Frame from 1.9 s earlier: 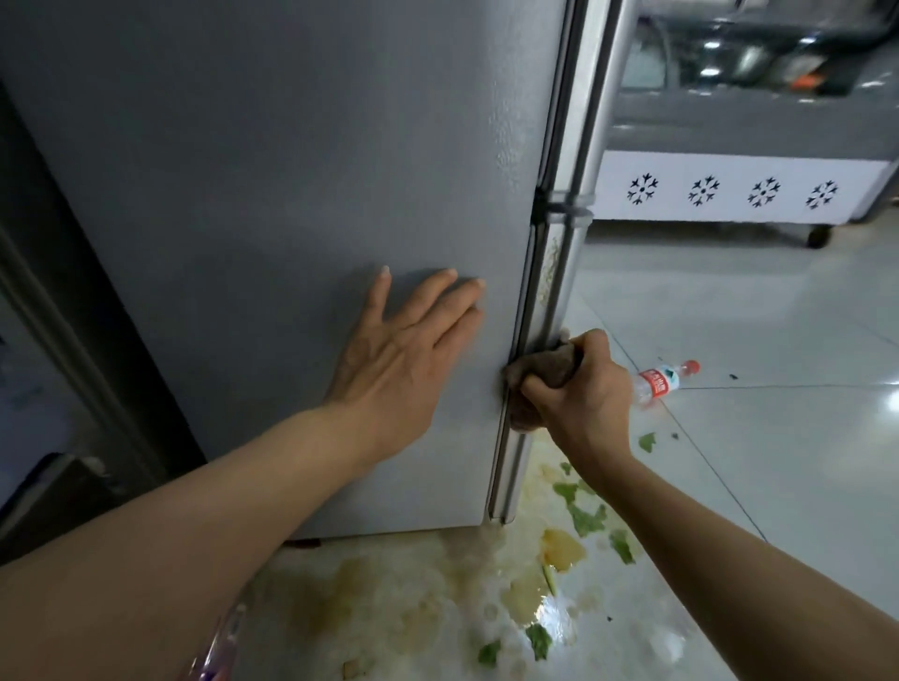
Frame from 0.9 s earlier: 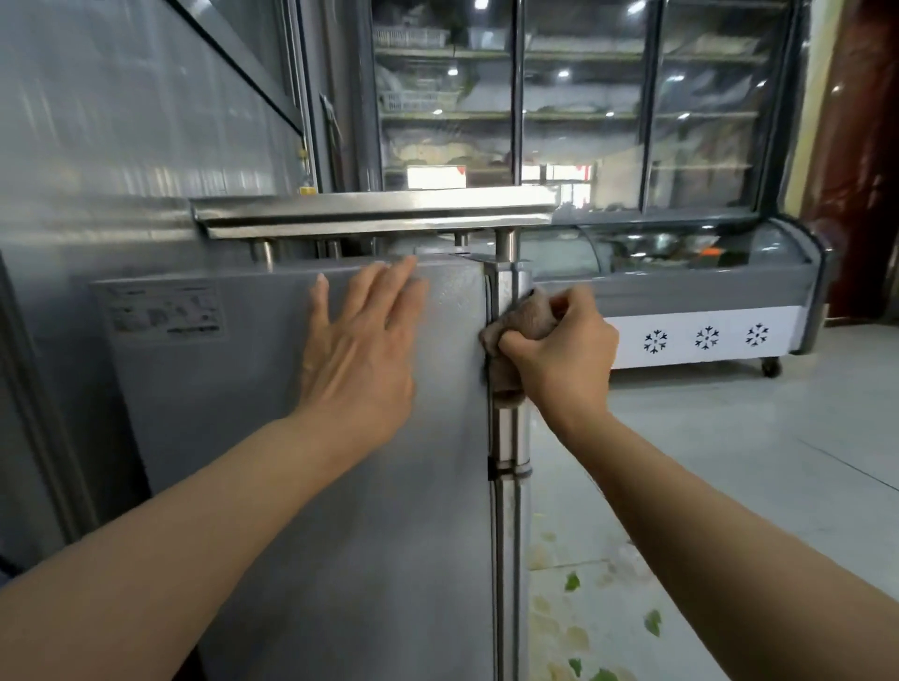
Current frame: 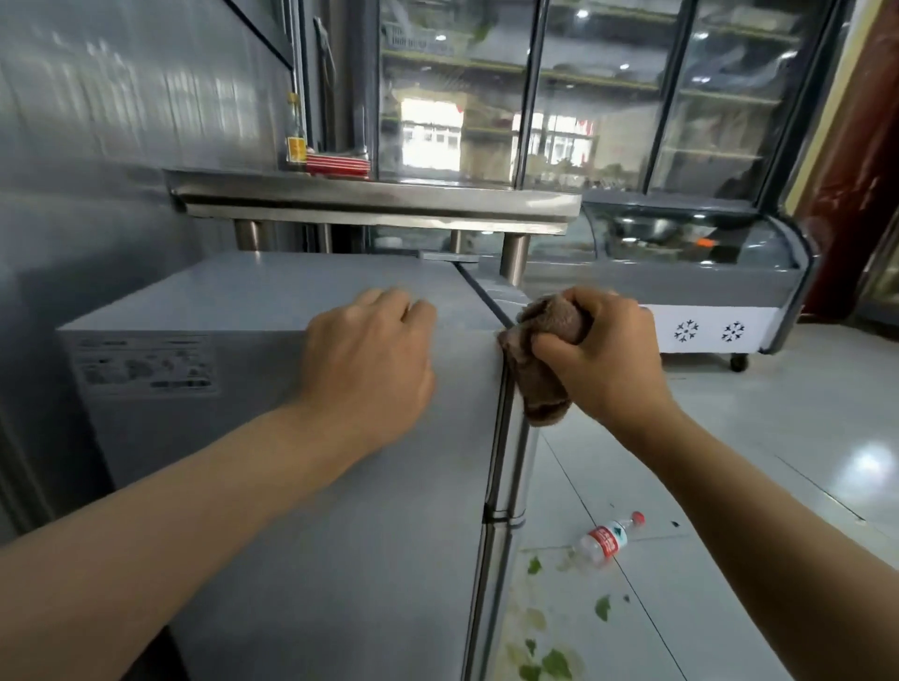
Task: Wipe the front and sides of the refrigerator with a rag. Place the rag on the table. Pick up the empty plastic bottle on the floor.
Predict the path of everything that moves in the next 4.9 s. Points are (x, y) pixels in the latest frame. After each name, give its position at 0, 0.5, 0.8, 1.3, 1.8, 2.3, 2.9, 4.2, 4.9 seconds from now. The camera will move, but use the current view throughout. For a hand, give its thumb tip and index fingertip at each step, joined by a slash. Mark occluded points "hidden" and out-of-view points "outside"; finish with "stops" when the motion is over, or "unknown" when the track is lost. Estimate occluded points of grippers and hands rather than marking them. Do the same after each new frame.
brown rag: (541, 357) (565, 250) (573, 15) outside (524, 74) (518, 50) outside hidden hidden
left hand: (398, 373)/(393, 350) (396, 363)/(413, 331) (425, 277)/(437, 241) (469, 105)/(474, 96) (477, 141)/(467, 126) (439, 129)/(432, 115) (201, 90)/(233, 111) outside outside
right hand: (538, 336)/(535, 325) (570, 314)/(539, 290) (592, 170)/(537, 165) (598, 74)/(568, 74) (513, 129)/(500, 118) (493, 150)/(482, 135) (406, 143)/(400, 135) outside outside

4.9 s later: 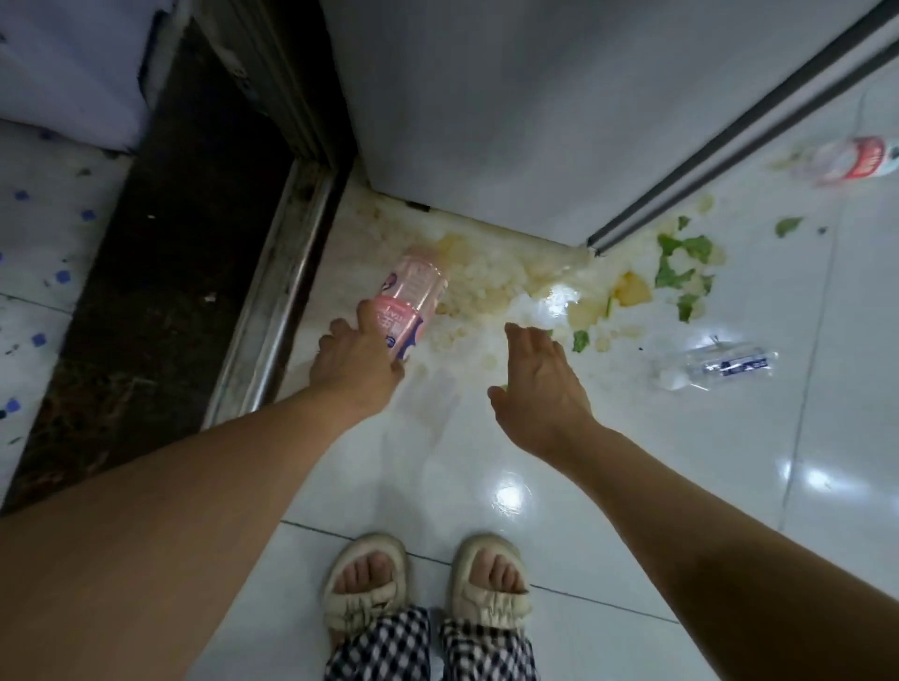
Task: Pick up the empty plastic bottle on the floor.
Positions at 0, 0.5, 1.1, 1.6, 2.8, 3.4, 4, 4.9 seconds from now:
pink plastic bottle: (403, 309) (629, 369) (717, 349) (708, 330) outside outside outside (894, 189)
clear bottle with dark blue label: (721, 368) (721, 368) (721, 368) (743, 377) outside outside outside (887, 119)
left hand: (403, 358)/(366, 305) (603, 429)/(564, 357) (701, 400)/(672, 343) (700, 377)/(675, 319) outside outside outside outside
right hand: (494, 379)/(507, 321) (775, 456)/(805, 401) (788, 394)/(786, 342) (773, 399)/(780, 364) outside outside outside outside

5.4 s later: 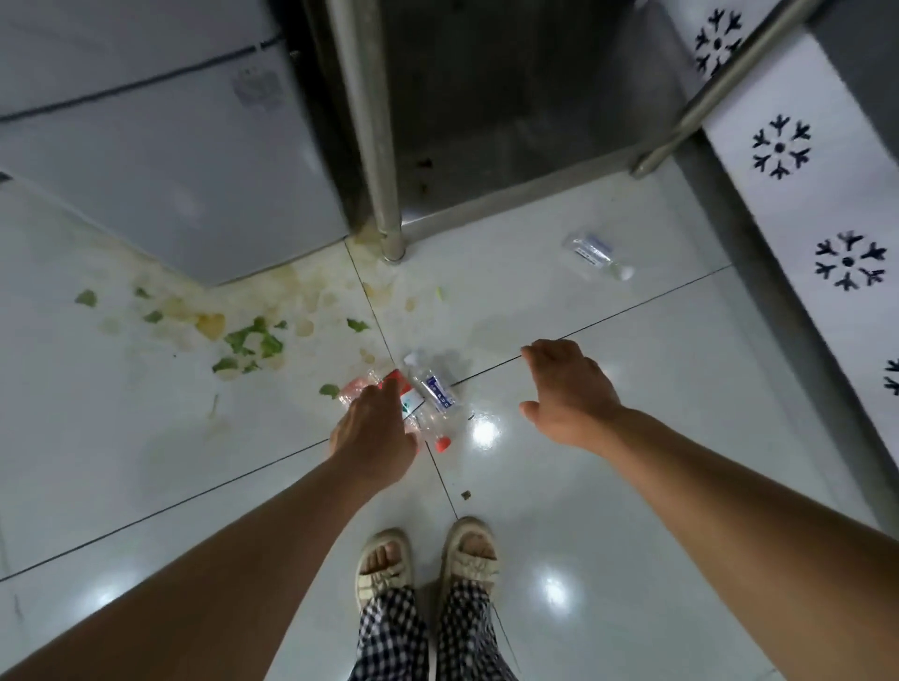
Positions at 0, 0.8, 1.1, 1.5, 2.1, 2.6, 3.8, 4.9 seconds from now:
pink plastic bottle: (358, 392) (358, 392) (358, 392) (358, 392) (358, 392) (358, 392) (373, 413) (362, 408)
clear bottle with pale blue-white label: (596, 254) (596, 254) (596, 254) (596, 254) (592, 248) (563, 286) (418, 387) (470, 301)
left hand: (410, 428)/(401, 382) (730, 353)/(699, 315) (684, 317)/(658, 290) (601, 304)/(578, 284) (555, 322)/(535, 304) (557, 352)/(524, 337) (406, 430)/(378, 439) (429, 464)/(339, 484)
right hand: (516, 395)/(521, 344) (847, 347)/(824, 307) (792, 307)/(778, 275) (671, 274)/(663, 249) (609, 266)/(610, 233) (589, 303)/(577, 266) (440, 404)/(425, 368) (525, 335)/(484, 247)

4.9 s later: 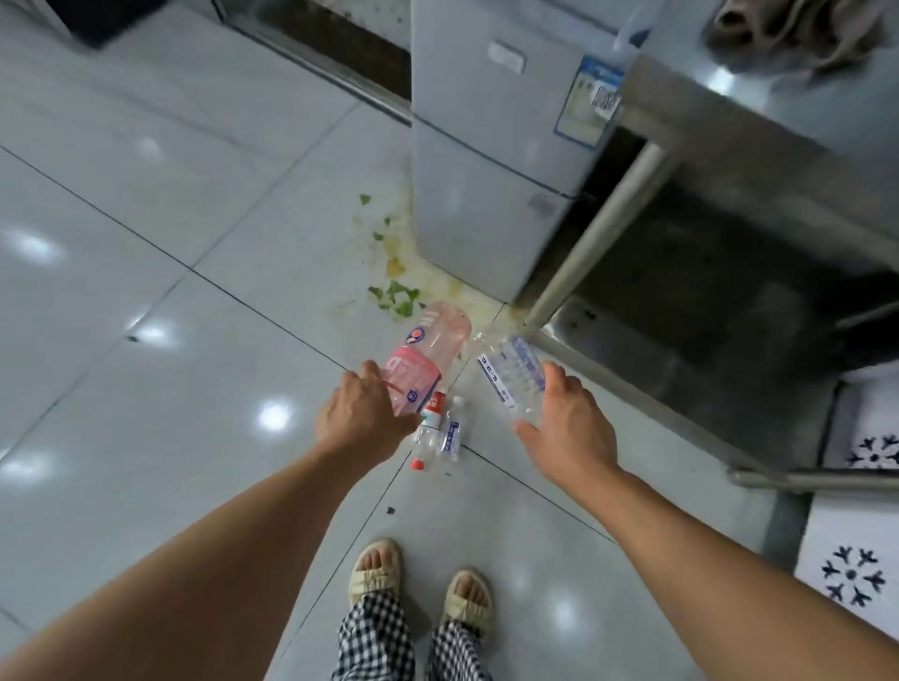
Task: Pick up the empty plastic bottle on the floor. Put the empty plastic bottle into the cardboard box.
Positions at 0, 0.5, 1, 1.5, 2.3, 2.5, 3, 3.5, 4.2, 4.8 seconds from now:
pink plastic bottle: (420, 362) (556, 330) hidden hidden hidden hidden hidden hidden hidden hidden
clear bottle with pale blue-white label: (513, 375) (847, 360) hidden hidden hidden hidden hidden hidden hidden hidden
left hand: (416, 412)/(378, 376) (500, 420)/(424, 292) (599, 452)/(598, 171) unknown
right hand: (516, 413)/(544, 359) (774, 459)/(896, 312) unknown

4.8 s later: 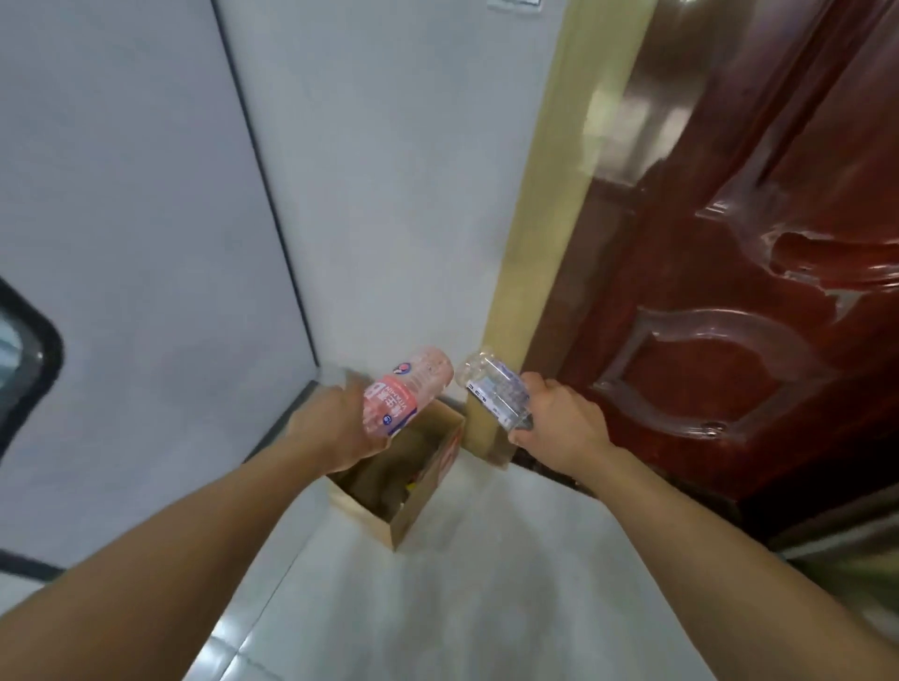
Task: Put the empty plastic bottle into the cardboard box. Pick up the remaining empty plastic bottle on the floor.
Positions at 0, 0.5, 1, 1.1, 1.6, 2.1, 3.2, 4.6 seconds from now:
pink plastic bottle: (402, 393) (364, 376) (364, 393) (371, 400) (387, 451) (388, 464) (382, 398) hidden
clear bottle with pale blue-white label: (496, 390) (428, 360) (407, 363) (407, 369) (406, 423) (403, 450) (390, 388) hidden
left hand: (389, 436)/(362, 386) (366, 413)/(331, 394) (380, 416)/(342, 419) (390, 419)/(356, 426) (402, 456)/(380, 469) (402, 469)/(386, 476) (321, 408)/(293, 406) outside
right hand: (510, 425)/(526, 383) (445, 379)/(446, 348) (425, 375)/(417, 354) (425, 379)/(417, 361) (416, 431)/(415, 419) (413, 458)/(409, 446) (344, 383)/(321, 371) outside

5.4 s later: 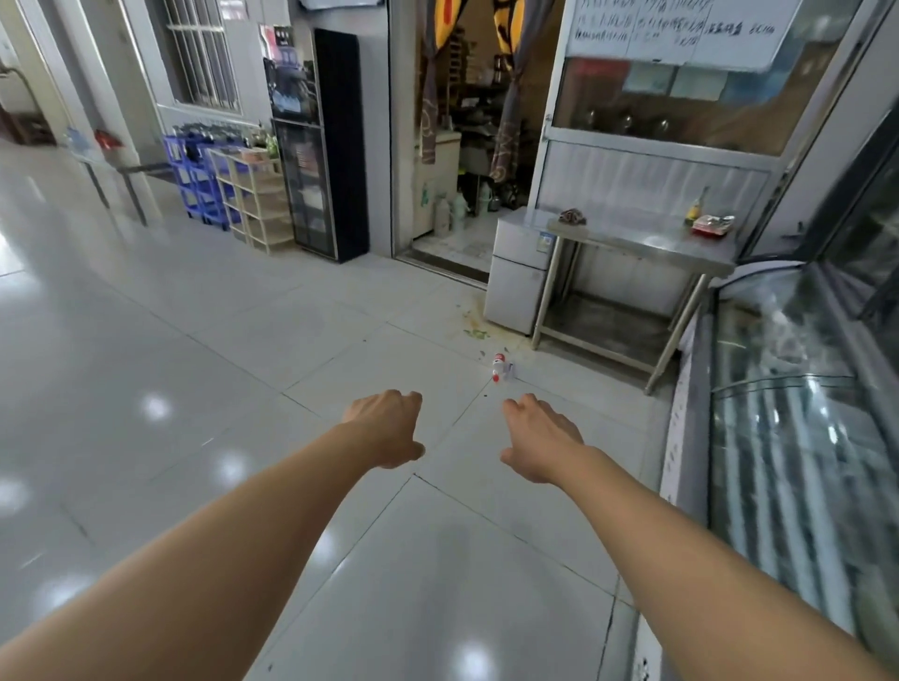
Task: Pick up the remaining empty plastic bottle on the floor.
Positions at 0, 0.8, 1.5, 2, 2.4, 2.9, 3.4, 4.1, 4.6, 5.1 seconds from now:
clear bottle with dark blue label: (510, 369) (510, 369) (510, 369) (510, 369) (510, 369) (510, 369) (510, 369) (510, 367) (519, 352) (555, 296)
red-capped bottle with red label: (499, 366) (499, 366) (499, 366) (499, 366) (499, 366) (499, 366) (499, 366) (496, 367) (499, 347) (534, 289)
left hand: (425, 439)/(413, 403) (449, 274)/(444, 260) (478, 215)/(478, 207) (500, 212)/(501, 206) (504, 227)/(505, 224) (500, 255)/(504, 254) (498, 312)/(504, 311) (493, 360)/(504, 363) (494, 342)/(504, 340) (526, 286)/(537, 282)
right hand: (506, 442)/(509, 416) (491, 281)/(494, 264) (511, 227)/(518, 214) (527, 220)/(535, 212) (530, 237)/(538, 230) (519, 266)/(530, 268) (510, 319)/(518, 322) (505, 365)/(515, 369) (515, 348)/(524, 353) (548, 293)/(560, 298)

